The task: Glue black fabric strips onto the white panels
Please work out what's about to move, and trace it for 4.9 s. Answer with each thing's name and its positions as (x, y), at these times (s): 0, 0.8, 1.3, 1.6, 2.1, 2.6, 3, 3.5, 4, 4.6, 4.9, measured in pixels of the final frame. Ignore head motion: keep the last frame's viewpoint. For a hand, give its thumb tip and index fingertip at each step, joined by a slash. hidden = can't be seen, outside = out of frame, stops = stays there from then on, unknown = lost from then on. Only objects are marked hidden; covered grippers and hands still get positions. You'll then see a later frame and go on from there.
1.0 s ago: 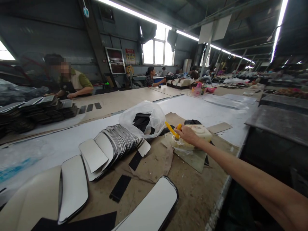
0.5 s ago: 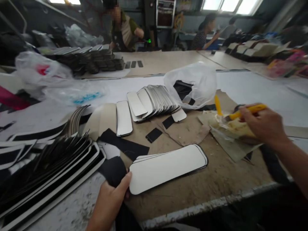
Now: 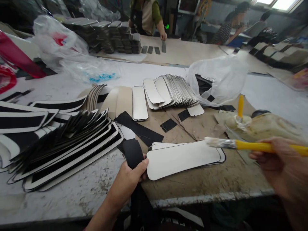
yellow-handled glue brush: (255, 146) (231, 161) (261, 167) (225, 174) (171, 186) (210, 185) (199, 162) (167, 150) (182, 155) (214, 146) (212, 144)
bundle of black fabric strips: (132, 155) (130, 158) (131, 158) (124, 153) (132, 183) (147, 199) (125, 164) (133, 159) (132, 156) stops
white rounded panel: (183, 160) (176, 161) (178, 160) (183, 157) (183, 157) (183, 157) (183, 157) (183, 157) (182, 156) (178, 157) (176, 155)
black fabric strip: hidden hidden hidden hidden (144, 173) (188, 198) (197, 179) (173, 163) (172, 162) (176, 157) (175, 156)
left hand: (150, 159)/(148, 160) (148, 162)/(146, 163) (151, 162)/(147, 167) (144, 155)/(142, 160) (153, 188)/(156, 207) (165, 217)/(170, 229) (146, 166)/(144, 168) (150, 160)/(149, 164) (152, 157)/(149, 165) stops
right hand: (271, 142)/(258, 140) (231, 159)/(228, 160) (255, 164)/(253, 163) unknown

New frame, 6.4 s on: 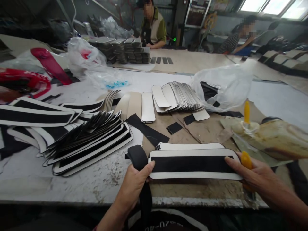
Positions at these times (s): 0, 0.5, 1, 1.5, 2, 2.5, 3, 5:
yellow-handled glue brush: (248, 175) (247, 186) (247, 178) (234, 124) (257, 143) (201, 152) (237, 158) (219, 173)
bundle of black fabric strips: (138, 158) (139, 161) (141, 154) (145, 118) (147, 145) (149, 146) (148, 146) (159, 180)
white rounded panel: (193, 164) (191, 168) (185, 164) (184, 132) (178, 134) stops
black fabric strip: (193, 164) (191, 168) (185, 164) (184, 132) (178, 134) stops
left hand: (155, 160)/(155, 157) (154, 162)/(153, 162) (155, 154)/(153, 160) (158, 125)/(155, 133) (163, 147)/(158, 145) (162, 149)/(160, 146) (163, 148)/(159, 146) (174, 191)/(174, 190)
right hand: (226, 161)/(229, 168) (228, 165)/(224, 164) (239, 153)/(235, 168) (221, 123)/(230, 132) (264, 131)/(244, 139) (202, 147)/(199, 150) (225, 152)/(222, 155) (212, 152)/(207, 153)

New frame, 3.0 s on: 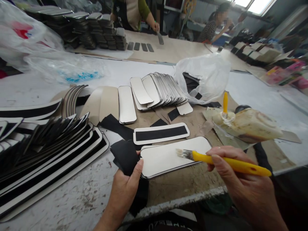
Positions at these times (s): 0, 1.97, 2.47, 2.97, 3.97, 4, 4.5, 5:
yellow-handled glue brush: (224, 163) (207, 189) (219, 184) (231, 178) (165, 160) (163, 159) (155, 157) (152, 156)
bundle of black fabric strips: (126, 157) (140, 200) (116, 169) (118, 164) (121, 159) (121, 159) (121, 160) (123, 154)
white rounded panel: (176, 157) (176, 157) (176, 157) (176, 157) (176, 157) (176, 157) (165, 158) (173, 159)
black fabric strip: hidden (185, 187) (195, 189) (205, 191) (169, 179) (167, 176) (161, 170) (164, 171)
left hand: (143, 158)/(140, 153) (157, 214)/(159, 206) (130, 178)/(132, 184) (137, 168)/(134, 169) (137, 163)/(137, 167) (137, 163)/(137, 167) (137, 164)/(137, 169) (139, 160)/(134, 170)
right hand: (211, 157)/(208, 159) (199, 165)/(192, 163) unknown

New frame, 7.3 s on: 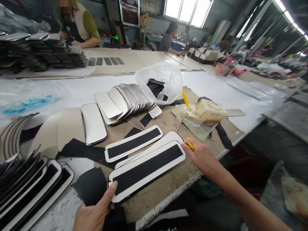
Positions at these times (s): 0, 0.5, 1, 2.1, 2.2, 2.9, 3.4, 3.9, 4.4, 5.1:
yellow-handled glue brush: (192, 147) (195, 153) (192, 157) (192, 165) (193, 164) (172, 125) (162, 105) (158, 123) (165, 112) (176, 121)
bundle of black fabric strips: hidden (84, 191) (68, 208) (71, 216) (71, 215) (59, 183) (64, 141) (68, 149) (73, 153) (71, 158)
white rounded panel: (135, 143) (135, 143) (135, 143) (135, 143) (135, 143) (135, 143) (135, 143) (136, 141) (134, 134) (138, 142)
white rounded panel: hidden (150, 170) (148, 171) (146, 182) (146, 182) (143, 151) (126, 125) (123, 130) stops
black fabric strip: (135, 143) (135, 143) (135, 143) (135, 143) (135, 143) (135, 143) (135, 143) (136, 141) (134, 134) (138, 142)
black fabric strip: hidden (151, 169) (149, 171) (146, 181) (146, 181) (144, 151) (127, 125) (123, 130) stops
right hand: (182, 144)/(185, 149) (181, 150)/(193, 160) (176, 152)/(186, 160) (177, 158)/(181, 164) (177, 158)/(181, 165) unknown

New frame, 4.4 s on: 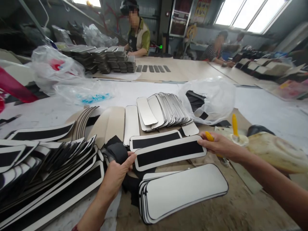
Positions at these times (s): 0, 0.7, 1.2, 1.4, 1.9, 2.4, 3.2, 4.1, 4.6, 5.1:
yellow-handled glue brush: (212, 140) (230, 159) (241, 176) (248, 178) (238, 180) (234, 182) (246, 201) (212, 212) (214, 211) (208, 216)
bundle of black fabric strips: (117, 153) (118, 161) (112, 173) (117, 178) (115, 179) (108, 178) (109, 175) (122, 188) (125, 190) (131, 190)
white rounded panel: (170, 153) (177, 167) (179, 181) (185, 186) (179, 190) (171, 188) (174, 195) (191, 229) outside outside
black fabric strip: (170, 153) (177, 167) (179, 180) (185, 185) (179, 190) (171, 188) (174, 195) (191, 229) outside outside
left hand: (135, 154)/(134, 156) (138, 163)/(136, 157) (134, 175)/(131, 165) (134, 181)/(132, 165) (134, 184)/(132, 172) (131, 180)/(130, 169) (124, 184)/(130, 169) (143, 206)/(145, 188) (147, 205)/(149, 185) (154, 208)/(154, 190)
right hand: (196, 142)/(204, 145) (210, 155)/(220, 162) (222, 169)/(224, 175) (226, 171)/(230, 179) (217, 174)/(225, 181) (213, 174)/(223, 184) (216, 178)/(216, 181) (193, 228)/(206, 225) outside/(206, 224) outside/(206, 229)

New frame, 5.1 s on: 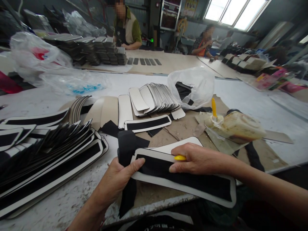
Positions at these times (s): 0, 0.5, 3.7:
yellow-handled glue brush: (183, 158) (210, 144) (220, 142)
bundle of black fabric strips: (127, 149) (114, 147) (127, 140)
white rounded panel: (181, 176) (166, 158) (170, 141)
black fabric strip: (181, 176) (166, 158) (170, 141)
left hand: (144, 157)/(145, 151) (134, 151)/(133, 144) (141, 142)/(137, 151)
right hand: (169, 170)/(182, 167) (193, 153)/(196, 146) (208, 126)/(210, 136)

